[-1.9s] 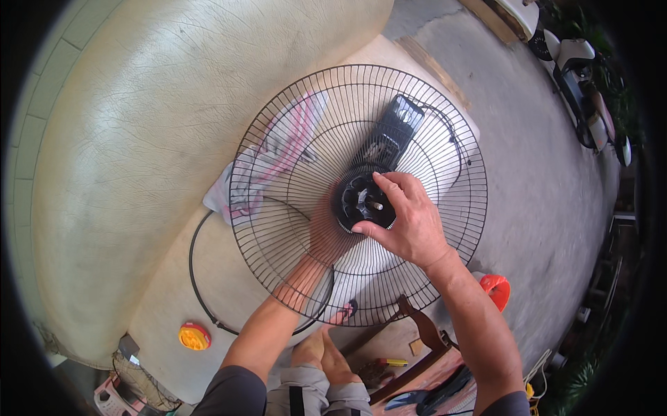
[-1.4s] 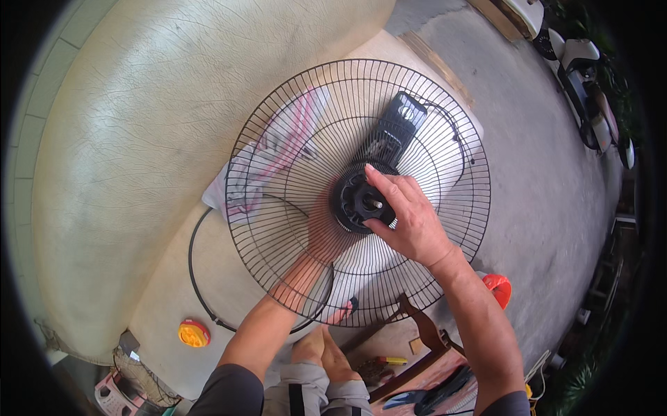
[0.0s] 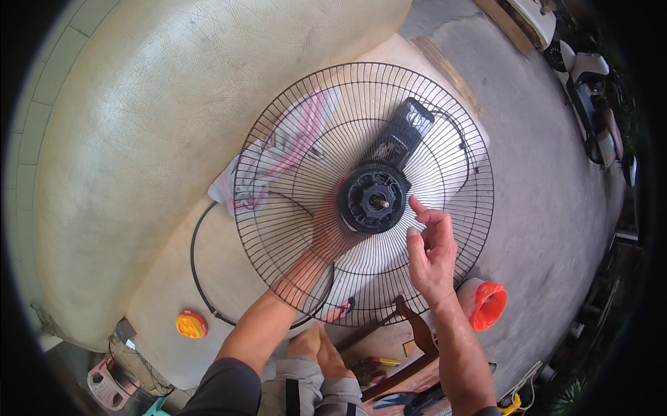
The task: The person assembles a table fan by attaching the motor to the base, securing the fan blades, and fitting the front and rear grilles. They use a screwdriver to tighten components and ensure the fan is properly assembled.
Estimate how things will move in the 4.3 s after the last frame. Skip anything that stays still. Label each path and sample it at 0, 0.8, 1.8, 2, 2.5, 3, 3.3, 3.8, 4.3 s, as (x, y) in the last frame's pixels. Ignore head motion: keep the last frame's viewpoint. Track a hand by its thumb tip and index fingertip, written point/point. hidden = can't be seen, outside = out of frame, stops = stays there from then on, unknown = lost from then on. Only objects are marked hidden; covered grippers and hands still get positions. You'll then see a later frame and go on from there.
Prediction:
black plastic grille lock nut: (378, 201) (378, 201) (378, 204) (373, 203) (374, 196) (370, 199) (370, 200) (373, 200) (359, 207)
left hand: (384, 224)/(366, 181) (383, 221)/(368, 181) (379, 215)/(363, 178) (378, 216)/(365, 178) (376, 218)/(365, 182) (369, 213)/(355, 181) (370, 211)/(351, 176) (377, 204)/(347, 166) (311, 322)/(300, 313)
right hand: (413, 232)/(421, 222) (424, 227)/(415, 217) (382, 223)/(362, 187) (375, 222)/(367, 191) (367, 216)/(378, 181) (357, 213)/(379, 182) (351, 210)/(381, 183) (355, 207)/(387, 182) (350, 216)/(373, 181)

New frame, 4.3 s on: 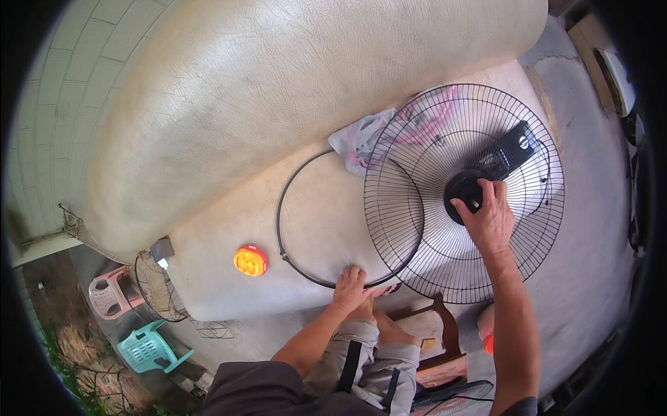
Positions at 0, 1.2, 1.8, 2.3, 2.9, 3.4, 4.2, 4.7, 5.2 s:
black fan body with rear wire grille: (469, 191) (414, 187) (415, 195) stops
black plastic grille lock nut: (469, 199) (400, 190) (407, 202) stops
black grille rim ring: (350, 219) (258, 328) (286, 295) (330, 269) (279, 312) (132, 361) (165, 170) (116, 202) (115, 247)
grey and pink striped cloth: (394, 130) (394, 130) (394, 133) (438, 107) (486, 90) stops
left hand: (370, 287)/(364, 276) (253, 373)/(247, 371) (305, 360)/(305, 365) (395, 305)/(388, 303) (301, 375)/(294, 371) unknown
right hand: (459, 203)/(483, 183) (393, 211)/(403, 197) (447, 123)/(440, 104) (468, 81)/(474, 83) (472, 115)/(468, 86) (415, 217)/(375, 261) unknown

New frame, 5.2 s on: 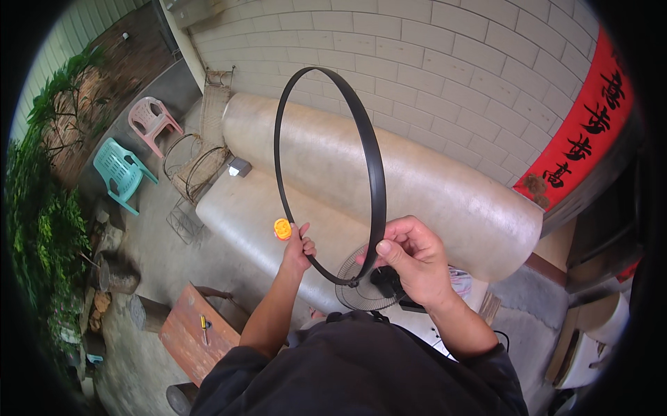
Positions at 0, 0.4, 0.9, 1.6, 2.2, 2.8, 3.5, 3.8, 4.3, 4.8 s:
black grille rim ring: (329, 177) (334, 181) (346, 200) (373, 269) (382, 274) (373, 285) stops
left hand: (292, 223)/(307, 225) (298, 222)/(314, 225) (295, 242)/(310, 245) (330, 302)/(337, 306) (342, 300)/(340, 307) (337, 321)/(336, 326) (342, 325)/(340, 322) stops
right hand: (380, 244)/(376, 234) (381, 236)/(382, 231) (409, 215)/(405, 210) (416, 250)/(422, 253) (427, 247)/(434, 251) (420, 259)/(427, 262) (425, 259)/(432, 260) (423, 260)/(431, 262) stops

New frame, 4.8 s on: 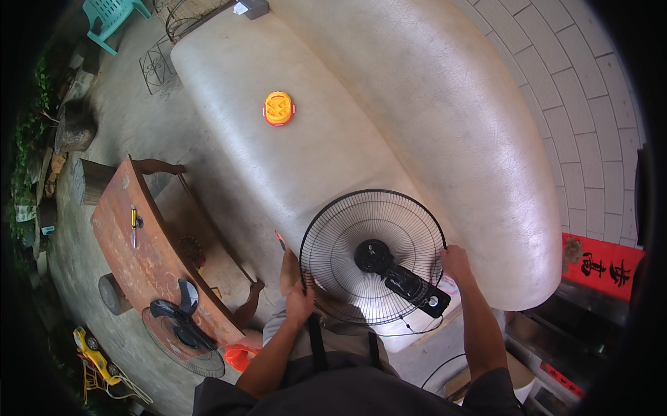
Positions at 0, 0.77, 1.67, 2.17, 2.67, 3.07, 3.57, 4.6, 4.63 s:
left hand: (311, 284)/(306, 278) (307, 288)/(305, 285) (307, 288)/(305, 281) (304, 286)/(302, 290) (311, 291)/(310, 296) (315, 297)/(320, 301) (321, 302)/(323, 307) (356, 323)/(362, 325) (357, 323)/(363, 324)
right hand: (441, 249)/(446, 254) (441, 248)/(446, 254) (442, 248)/(446, 255) (442, 249)/(447, 256) (442, 249)/(447, 257) (441, 254)/(440, 264) (437, 270)/(439, 278) (432, 288)/(434, 294) (431, 289)/(434, 294)

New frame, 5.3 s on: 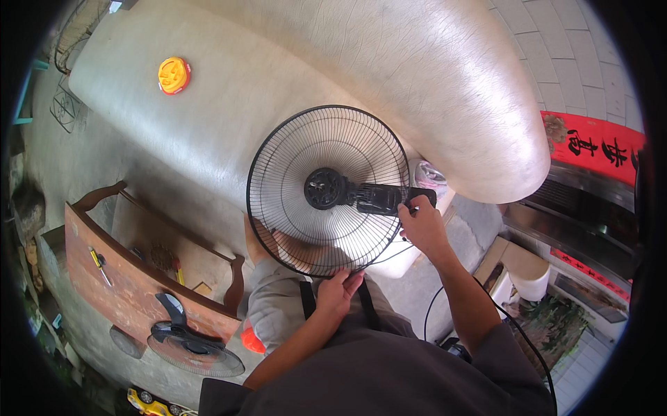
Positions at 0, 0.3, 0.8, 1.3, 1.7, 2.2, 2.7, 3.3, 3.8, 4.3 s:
black grille rim ring: (328, 192) (323, 194) (328, 189) (329, 186) (335, 180) (352, 174) (334, 187) (335, 189) (334, 192) (327, 185)
left hand: (346, 270)/(348, 267) (349, 266)/(349, 265) (340, 268)/(349, 271) (317, 269)/(327, 274) (236, 216)/(233, 215) (390, 134)/(393, 132) (366, 106)/(364, 108) (378, 106)/(376, 106) (381, 113)/(378, 111) (326, 100)/(326, 102)
right hand: (402, 208)/(412, 208) (396, 220)/(406, 224) (400, 206)/(408, 217) (400, 203)/(408, 214) (404, 200)/(410, 212) (402, 194)/(408, 207) (383, 176)/(385, 178) (322, 252)/(321, 260) (293, 259)/(299, 262) (296, 263)/(296, 268)

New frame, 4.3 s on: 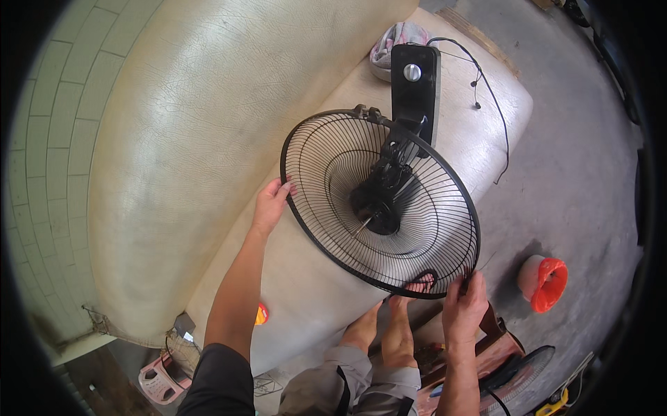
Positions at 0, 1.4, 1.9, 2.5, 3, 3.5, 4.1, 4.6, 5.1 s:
black grille rim ring: (380, 204) (381, 201) (382, 200) (382, 200) (381, 200) (383, 199) (376, 215) stops
left hand: (288, 183)/(292, 180) (304, 216)/(304, 213) (309, 229)/(310, 226) (308, 228)/(309, 225) (307, 229)/(309, 224) (305, 229)/(307, 225) (294, 219)/(292, 220) (264, 221)/(256, 227) (278, 272)/(268, 263)
right hand: (460, 278)/(466, 280) (428, 293)/(433, 289) (375, 295)/(383, 287) (371, 286)/(369, 285) (369, 286)/(372, 286) (367, 286)/(371, 288) (379, 321)/(388, 318) outside (373, 412)/(368, 413)

